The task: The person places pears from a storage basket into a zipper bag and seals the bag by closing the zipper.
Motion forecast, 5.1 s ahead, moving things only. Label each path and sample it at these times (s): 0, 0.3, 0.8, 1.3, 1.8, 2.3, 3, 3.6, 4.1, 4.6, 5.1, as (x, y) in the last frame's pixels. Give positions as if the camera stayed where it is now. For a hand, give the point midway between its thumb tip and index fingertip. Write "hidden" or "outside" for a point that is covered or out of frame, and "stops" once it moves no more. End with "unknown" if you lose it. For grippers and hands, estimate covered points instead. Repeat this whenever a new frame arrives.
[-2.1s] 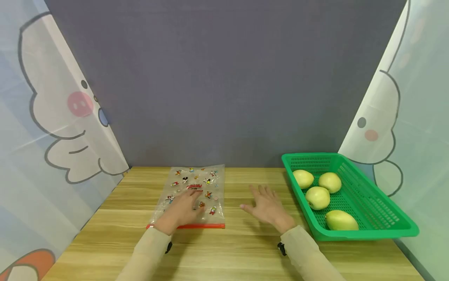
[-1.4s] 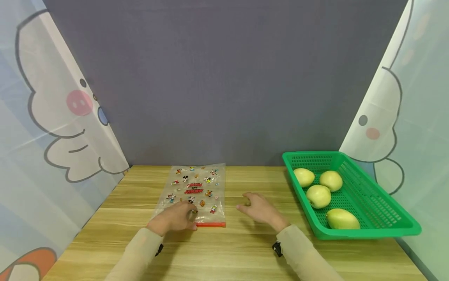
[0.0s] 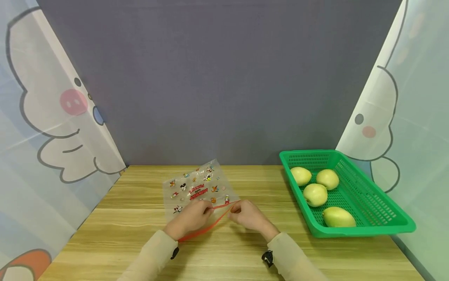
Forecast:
clear cartoon-print bag with red zipper: (197, 198) (199, 199) (198, 205) (199, 207) (199, 207) (206, 207) (213, 207) (215, 212) (214, 216) (211, 216) (208, 212)
left hand: (210, 218) (216, 216) (223, 216) (225, 206) (225, 193) (212, 180) (216, 186) (229, 214) (230, 210) (229, 206) (222, 201)
right hand: (228, 220) (226, 222) (229, 219) (230, 216) (233, 212) (238, 209) (246, 205) (246, 207) stops

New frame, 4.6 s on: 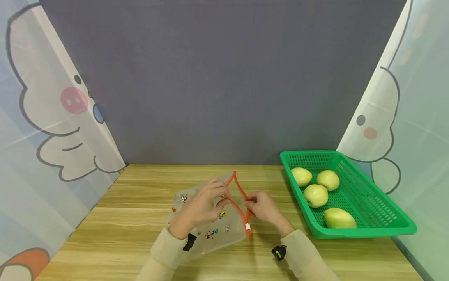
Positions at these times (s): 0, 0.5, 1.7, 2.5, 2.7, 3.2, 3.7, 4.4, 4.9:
left hand: (230, 206) (222, 201) (221, 202) (217, 202) (218, 202) (221, 204) (220, 207) stops
right hand: (245, 209) (245, 209) (257, 211) (269, 211) (278, 210) (305, 202) (322, 202) (330, 217) (329, 219)

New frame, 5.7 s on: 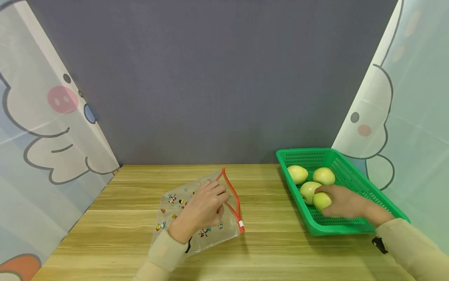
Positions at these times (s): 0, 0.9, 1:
yellow pear: (326, 201) (307, 181) (304, 180)
right hand: (324, 209) (303, 185) (300, 183)

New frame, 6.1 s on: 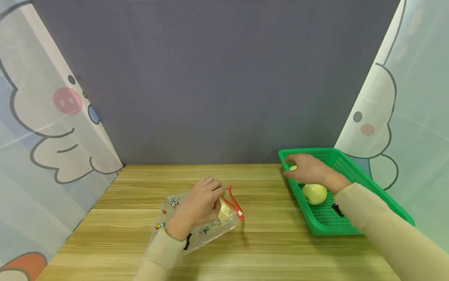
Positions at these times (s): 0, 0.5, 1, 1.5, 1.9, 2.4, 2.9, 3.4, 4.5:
yellow pear: (315, 194) (315, 194) (315, 194) (315, 194) (316, 194) (319, 195) (318, 184) (313, 174) (288, 162)
right hand: (286, 170) (297, 170) (302, 178) (305, 189) (310, 196) (312, 199) (313, 188) (307, 180) (283, 166)

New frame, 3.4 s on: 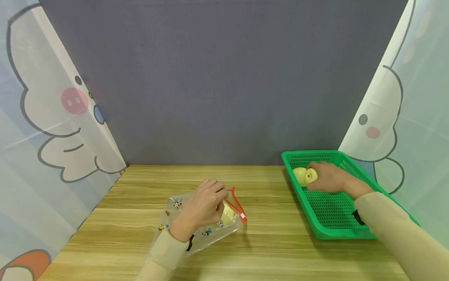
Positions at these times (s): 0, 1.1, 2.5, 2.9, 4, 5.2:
clear cartoon-print bag with red zipper: (199, 221) (199, 221) (206, 241) (207, 240) (197, 235) (196, 229)
yellow pear: (316, 176) (291, 163) (275, 173) (271, 176) (256, 187) (239, 201)
left hand: (218, 205) (217, 205) (227, 208) (230, 208) (219, 227) (219, 207)
right hand: (310, 182) (287, 167) (270, 177) (266, 179) (250, 193) (231, 205)

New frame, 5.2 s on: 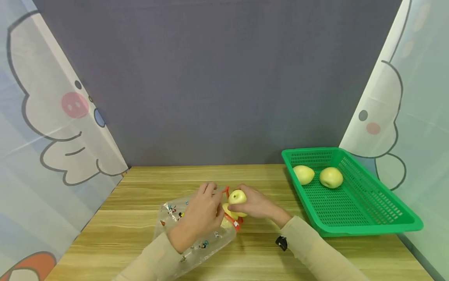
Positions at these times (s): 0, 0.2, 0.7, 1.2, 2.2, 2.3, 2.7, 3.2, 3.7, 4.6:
clear cartoon-print bag with red zipper: (195, 229) (195, 229) (196, 221) (198, 210) (195, 210) (195, 210) (195, 210) (198, 207) (201, 204) hidden
yellow pear: (227, 217) (226, 217) (221, 217) (221, 210) (218, 210) (218, 210) (215, 210) (215, 211) (217, 211) hidden
yellow pear: (238, 201) (238, 201) (239, 199) (240, 192) (234, 192) (232, 190) (225, 190) (220, 186) (218, 186) hidden
left hand: (218, 207) (211, 205) (213, 196) (217, 182) (221, 180) (221, 180) (218, 178) (216, 175) (213, 170) unknown
right hand: (230, 205) (230, 206) (230, 203) (235, 194) (230, 197) (231, 196) (230, 194) (230, 198) (241, 199) unknown

